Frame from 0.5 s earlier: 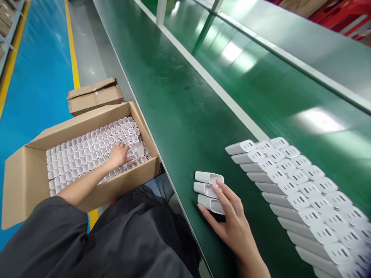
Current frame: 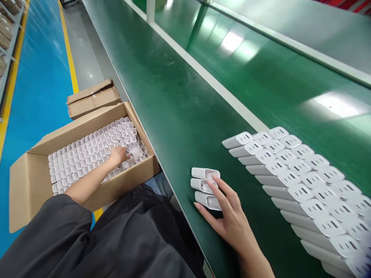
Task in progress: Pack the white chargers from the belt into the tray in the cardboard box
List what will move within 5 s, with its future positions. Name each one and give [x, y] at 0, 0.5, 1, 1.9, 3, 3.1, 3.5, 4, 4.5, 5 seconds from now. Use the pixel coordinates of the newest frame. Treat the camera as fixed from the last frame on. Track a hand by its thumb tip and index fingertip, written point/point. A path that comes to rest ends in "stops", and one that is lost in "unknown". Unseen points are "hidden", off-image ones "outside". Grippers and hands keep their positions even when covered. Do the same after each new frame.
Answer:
three white chargers: [126, 155] [125, 151] [125, 148] [127, 146] [127, 146] [127, 146] [127, 146] [127, 146] [127, 146] hidden
three white chargers: [206, 188] [206, 188] [206, 188] [206, 188] [206, 188] [206, 188] [206, 188] [205, 184] [201, 178] [125, 163]
left hand: [131, 155]/[125, 154] [129, 150]/[121, 150] [130, 146]/[122, 147] [133, 151]/[136, 145] [132, 150]/[135, 148] [133, 150]/[135, 147] [138, 147]/[139, 138] [133, 145]/[132, 135] [113, 147]/[113, 139] [113, 149]/[111, 141]
right hand: [198, 199]/[210, 182] [200, 200]/[212, 181] [199, 201]/[212, 182] [200, 200]/[212, 180] [203, 198]/[220, 180] [202, 198]/[223, 179] [202, 197]/[227, 179] [228, 200]/[211, 179] [202, 180]/[197, 171] [122, 159]/[129, 155]

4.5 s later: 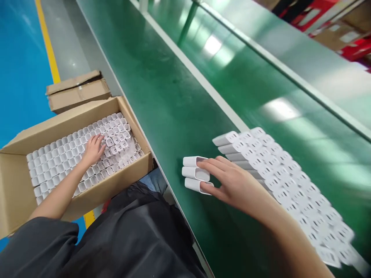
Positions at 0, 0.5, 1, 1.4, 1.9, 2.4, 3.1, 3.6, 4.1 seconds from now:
three white chargers: [196, 174] [118, 162] [119, 157] [118, 158] [119, 158] [126, 154] hidden hidden hidden
three white chargers: hidden hidden hidden hidden hidden hidden [259, 145] [251, 141] [244, 164]
left hand: [105, 145]/[104, 136] [104, 147]/[102, 138] [111, 158]/[112, 142] [116, 165]/[117, 145] [121, 164]/[120, 146] [124, 161]/[128, 151] [130, 139]/[133, 123] [242, 156]/[263, 151] [231, 172]/[256, 149]
right hand: [199, 177]/[194, 168] [116, 158]/[122, 154] [116, 157]/[121, 153] [118, 157]/[122, 155] [117, 157]/[120, 155] [133, 145]/[126, 141] [267, 194]/[254, 177] [272, 204]/[277, 186] [260, 199]/[267, 182]

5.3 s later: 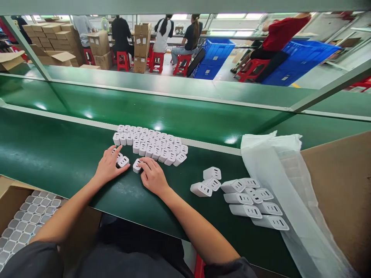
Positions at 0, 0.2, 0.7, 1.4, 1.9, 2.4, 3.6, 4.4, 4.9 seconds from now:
three white chargers: [121, 160] [116, 153] [132, 156] [138, 162] [142, 168] [153, 184] [153, 181] [157, 186] [156, 188]
white charger: [137, 165] [138, 165] [138, 165] [138, 165] [138, 165] [138, 165] [139, 168] [140, 180] [139, 182]
left hand: [127, 165]/[121, 147] [113, 147]/[122, 142] [120, 144]/[139, 147] [147, 177]/[140, 148] [152, 189]/[142, 156] [161, 204]/[160, 174] [137, 173]/[149, 153] [145, 191]/[158, 167] [148, 189]/[158, 169]
right hand: [145, 171]/[137, 166] [148, 168]/[140, 164] [146, 172]/[148, 161] [138, 185]/[142, 160] [145, 186]/[145, 156] [156, 197]/[152, 166] [146, 190]/[147, 174] [157, 199]/[156, 174] [157, 197]/[154, 178]

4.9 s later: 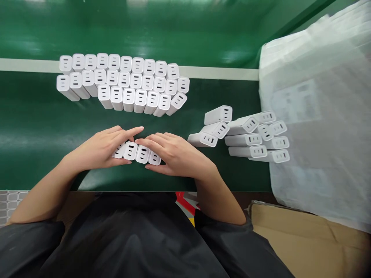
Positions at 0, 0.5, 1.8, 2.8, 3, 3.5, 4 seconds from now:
three white chargers: [143, 154] [140, 156] [138, 158] stops
white charger: [118, 151] [116, 157] [111, 155] stops
white charger: [143, 154] [140, 156] [138, 158] [212, 144] stops
white charger: [151, 102] [151, 102] [151, 102] [151, 102] [151, 102] [154, 115] [158, 118]
three white chargers: [117, 97] [117, 97] [117, 97] [117, 97] [116, 99] [121, 115] [124, 118]
two white chargers: hidden hidden hidden [148, 104] [148, 102] [149, 116] [153, 117]
left hand: [132, 158]/[142, 128] [131, 162]/[143, 132] [123, 134]/[127, 121] [96, 108]/[95, 98] [106, 114]/[111, 94] [98, 121]/[114, 107] [111, 130]/[114, 97]
right hand: [145, 164]/[137, 142] [142, 164]/[134, 145] [138, 168]/[131, 145] [186, 122]/[189, 103] [156, 123]/[150, 105] [159, 126]/[148, 120] [157, 126]/[152, 104]

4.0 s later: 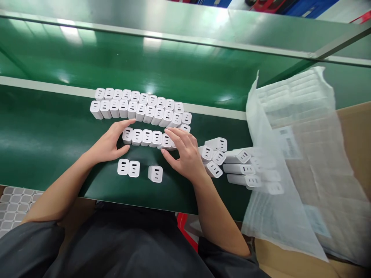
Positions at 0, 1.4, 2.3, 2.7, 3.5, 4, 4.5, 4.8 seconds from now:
white charger: [166, 141] [158, 149] [187, 151] [194, 150] stops
three white chargers: [137, 137] [129, 140] [130, 141] [130, 142] [129, 145] [125, 144] [128, 144] [123, 143]
two white chargers: [162, 140] [158, 148] [159, 148] [159, 148] [153, 146] [151, 147] [149, 147] [148, 147]
left hand: [127, 145]/[135, 121] [125, 151]/[133, 128] [122, 147]/[129, 125] [122, 149]/[129, 126] [121, 149]/[130, 128] [122, 153]/[127, 130] [138, 152]/[141, 133] [135, 153]/[135, 135]
right hand: [165, 147]/[163, 130] [158, 157]/[157, 136] [183, 153]/[191, 127] [192, 150]/[190, 140] [154, 157]/[156, 137] [154, 155]/[152, 140] stops

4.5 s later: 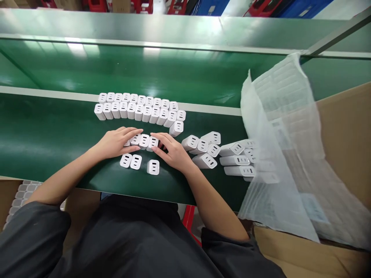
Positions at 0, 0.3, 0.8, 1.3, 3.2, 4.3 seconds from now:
three white chargers: [130, 141] [125, 141] [104, 147] [52, 185] [68, 218] [73, 222]
left hand: [138, 146]/[141, 130] [136, 148]/[136, 133] [85, 122]/[111, 125] [14, 177]/[57, 159] [73, 216]/[74, 204] [70, 216]/[74, 206]
right hand: [153, 146]/[150, 135] [152, 146]/[149, 135] [137, 160]/[133, 139] [54, 186]/[45, 183] [69, 210]/[70, 220] [72, 218]/[76, 223]

